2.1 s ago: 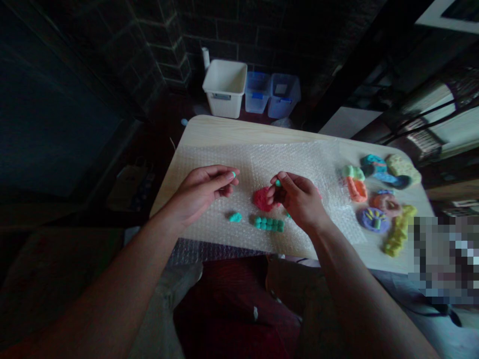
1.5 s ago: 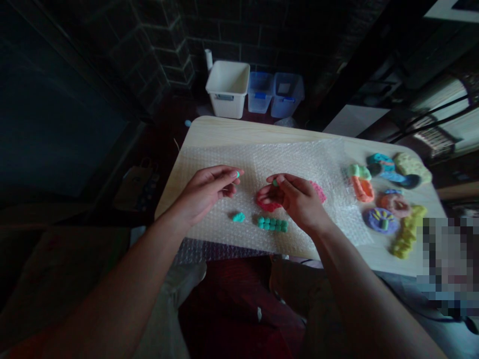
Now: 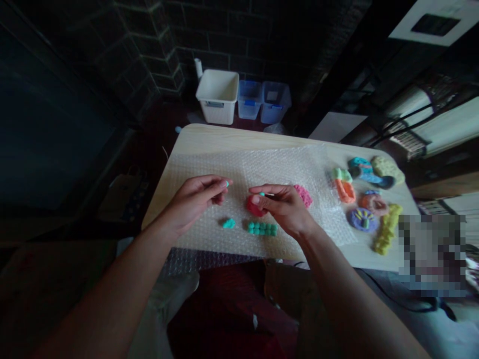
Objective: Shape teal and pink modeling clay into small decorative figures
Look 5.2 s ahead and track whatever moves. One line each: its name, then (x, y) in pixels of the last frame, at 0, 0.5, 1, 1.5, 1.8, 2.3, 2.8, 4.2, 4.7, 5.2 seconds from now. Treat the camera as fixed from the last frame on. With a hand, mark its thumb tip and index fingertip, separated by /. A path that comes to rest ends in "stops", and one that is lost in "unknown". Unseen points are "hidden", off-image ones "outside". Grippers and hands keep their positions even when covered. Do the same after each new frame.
right hand: (251, 198)/(250, 191) (265, 178)/(256, 185) (254, 191)/(257, 193) (258, 186)/(256, 183) (250, 202)/(258, 196) (251, 195)/(251, 190) (253, 187)/(252, 198) (248, 203)/(252, 198) (254, 190)/(252, 204) (253, 187)/(249, 203)

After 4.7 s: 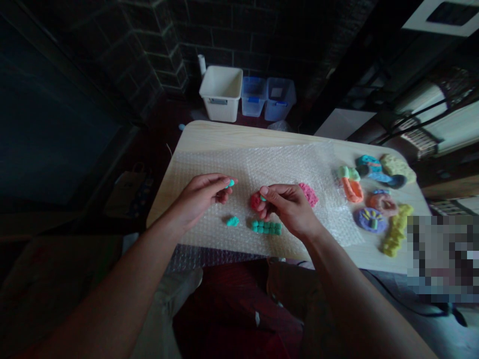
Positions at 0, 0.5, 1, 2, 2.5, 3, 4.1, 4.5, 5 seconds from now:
single row of teal clay beads: (231, 183) (230, 183) (230, 187) (228, 182) (233, 184) (233, 184) (235, 192) stops
small teal clay ball: (263, 198) (262, 198) (271, 196) (267, 185) (265, 188) hidden (252, 194) hidden hidden
left hand: (236, 181)/(236, 186) (235, 180)/(236, 185) (237, 186)/(234, 189) (232, 181)/(234, 184) (235, 184)/(237, 183) (235, 184)/(237, 183) (245, 199)/(247, 192) stops
right hand: (259, 188)/(257, 202) (258, 184)/(253, 201) (271, 184)/(262, 198) (260, 190)/(264, 181) (260, 190)/(264, 182) (263, 186)/(260, 199) (249, 201)/(251, 192) (246, 202)/(248, 195) (245, 202)/(247, 194)

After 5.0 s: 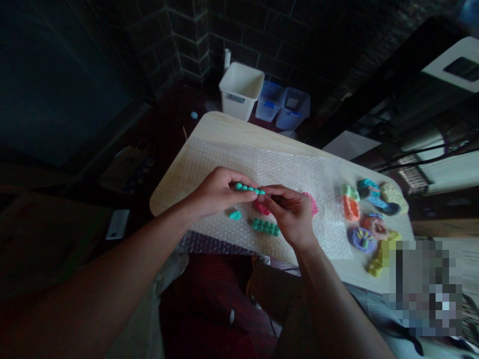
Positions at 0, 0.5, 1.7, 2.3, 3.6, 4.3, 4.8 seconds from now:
single row of teal clay beads: (249, 188) (258, 189) (265, 193) (265, 193) (258, 190) (242, 186) (244, 189)
left hand: (259, 197)/(260, 191) (258, 193)/(258, 188) (261, 200)/(260, 191) (262, 200)/(258, 192) (258, 192)/(259, 189) (227, 184)/(228, 189) (236, 216)/(236, 217)
right hand: (257, 198)/(259, 191) (263, 196)/(266, 189) (262, 199)/(266, 192) (262, 199)/(265, 190) (259, 201)/(262, 194) (248, 191)/(248, 188) (267, 190)/(265, 186)

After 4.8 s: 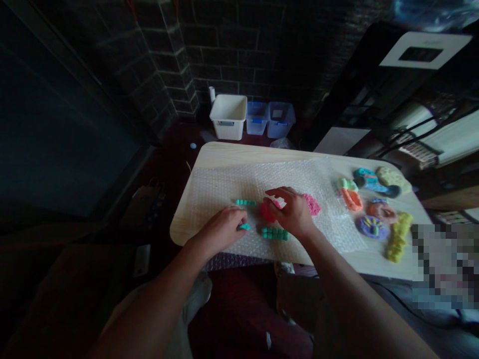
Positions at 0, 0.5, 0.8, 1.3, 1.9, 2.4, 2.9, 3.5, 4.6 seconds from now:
teal clay lump: (245, 226) (256, 203) (269, 207) (272, 217) (258, 219) (248, 221) (255, 218) (255, 225) (253, 224)
left hand: (245, 229)/(245, 229) (253, 205)/(251, 201) (266, 210)/(261, 211) (277, 221)/(270, 216) (265, 239)/(260, 240) (250, 222)/(244, 224) (255, 214)/(252, 220) (254, 226)/(255, 226) (302, 227)/(311, 225)
right hand: (267, 200)/(265, 197) (296, 186)/(291, 187) (276, 206)/(267, 191) (273, 218)/(267, 221) (262, 243)/(259, 244) (280, 226)/(279, 226) (278, 223)/(282, 225) (299, 213)/(301, 215) (343, 187)/(330, 196)

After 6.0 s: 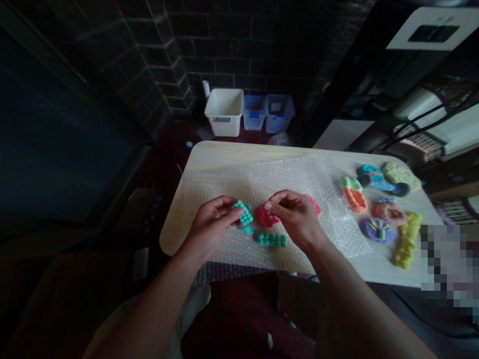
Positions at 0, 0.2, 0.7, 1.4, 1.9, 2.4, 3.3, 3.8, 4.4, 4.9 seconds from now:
grid of tiny teal clay beads: (243, 213) (246, 212) (250, 214) (246, 213) (233, 208) (236, 209) (237, 208) (238, 209) stops
left hand: (246, 209)/(240, 207) (248, 210)/(242, 207) (251, 211)/(245, 208) (247, 210)/(240, 205) (233, 203)/(227, 199) (235, 204)/(228, 199) (233, 203)/(227, 200) (234, 204)/(228, 200) (236, 205)/(231, 201) (239, 206)/(232, 202)
right hand: (264, 203)/(270, 204) (269, 195)/(263, 203) (273, 199)/(267, 207) (278, 206)/(268, 208) (298, 189)/(298, 186) (284, 199)/(284, 196) (286, 196)/(287, 202) (288, 194)/(287, 200) (293, 195)/(289, 206) (293, 202)/(287, 207)

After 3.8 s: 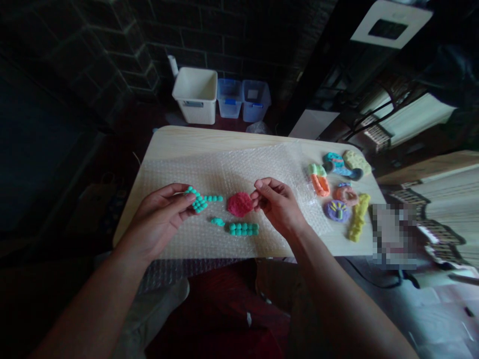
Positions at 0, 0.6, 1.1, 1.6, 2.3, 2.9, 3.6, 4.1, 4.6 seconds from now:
grid of tiny teal clay beads: (197, 200) (199, 202) (201, 204) (206, 205) (206, 205) (208, 204) (215, 208) (219, 212) (223, 218)
tiny teal clay bead: hidden hidden hidden hidden (251, 202) (246, 199) (239, 203) (235, 206) (232, 208)
left hand: (198, 195)/(193, 192) (200, 197)/(196, 192) (203, 198)/(197, 193) (206, 201)/(200, 196) (208, 201)/(203, 195) (210, 200)/(205, 195) (218, 205)/(213, 199) (223, 210)/(220, 206) (232, 220)/(226, 211)
right hand: (255, 182)/(256, 188) (259, 183)/(257, 194) (258, 189)/(254, 196) (248, 193)/(244, 196) (244, 212)/(251, 201) (248, 200)/(241, 197) (242, 203)/(240, 197) (240, 202)/(238, 197) (231, 213)/(231, 208)

